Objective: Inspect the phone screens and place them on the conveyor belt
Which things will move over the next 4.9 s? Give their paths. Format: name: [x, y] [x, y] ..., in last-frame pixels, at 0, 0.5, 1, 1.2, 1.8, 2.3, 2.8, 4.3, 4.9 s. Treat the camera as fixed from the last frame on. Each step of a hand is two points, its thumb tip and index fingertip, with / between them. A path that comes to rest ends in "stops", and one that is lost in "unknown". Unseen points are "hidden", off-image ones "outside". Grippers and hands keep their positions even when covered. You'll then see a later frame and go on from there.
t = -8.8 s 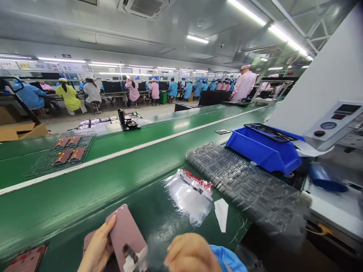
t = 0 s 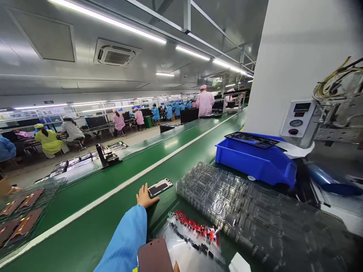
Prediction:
blue-edged phone housing frame: [160, 187] [119, 209] outside hidden hidden hidden hidden hidden hidden
left hand: [155, 197]/[150, 187] [116, 203]/[108, 193] unknown

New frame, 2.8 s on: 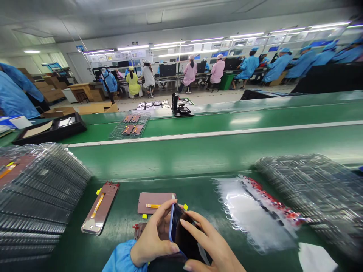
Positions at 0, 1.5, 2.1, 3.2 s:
phone screen with mauve back and orange flex cable: [185, 234] [189, 238] [188, 237] [186, 197]
blue-edged phone housing frame: [179, 233] [184, 237] [184, 236] [186, 199]
left hand: [176, 256]/[177, 202] [180, 264]/[177, 205] [176, 261]/[176, 203] [184, 236]/[185, 233]
right hand: [186, 266]/[182, 222] [187, 269]/[183, 224] outside/[182, 224] [204, 221]/[191, 214]

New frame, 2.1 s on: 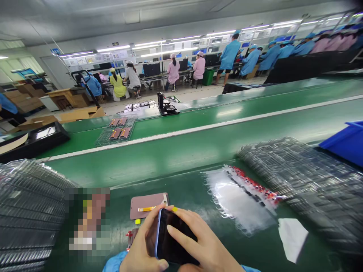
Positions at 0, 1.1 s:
phone screen with mauve back and orange flex cable: [176, 239] [174, 197]
blue-edged phone housing frame: [172, 239] [174, 199]
left hand: [164, 268]/[163, 206] [172, 238]/[175, 234]
right hand: outside/[169, 227] [191, 219]/[180, 214]

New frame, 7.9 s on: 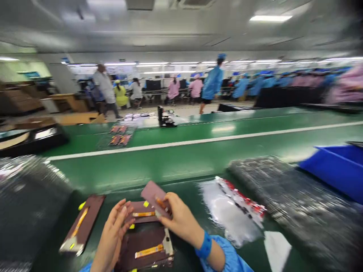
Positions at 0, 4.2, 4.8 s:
phone screen with mauve back and yellow tab: [145, 248] [145, 248] [148, 239]

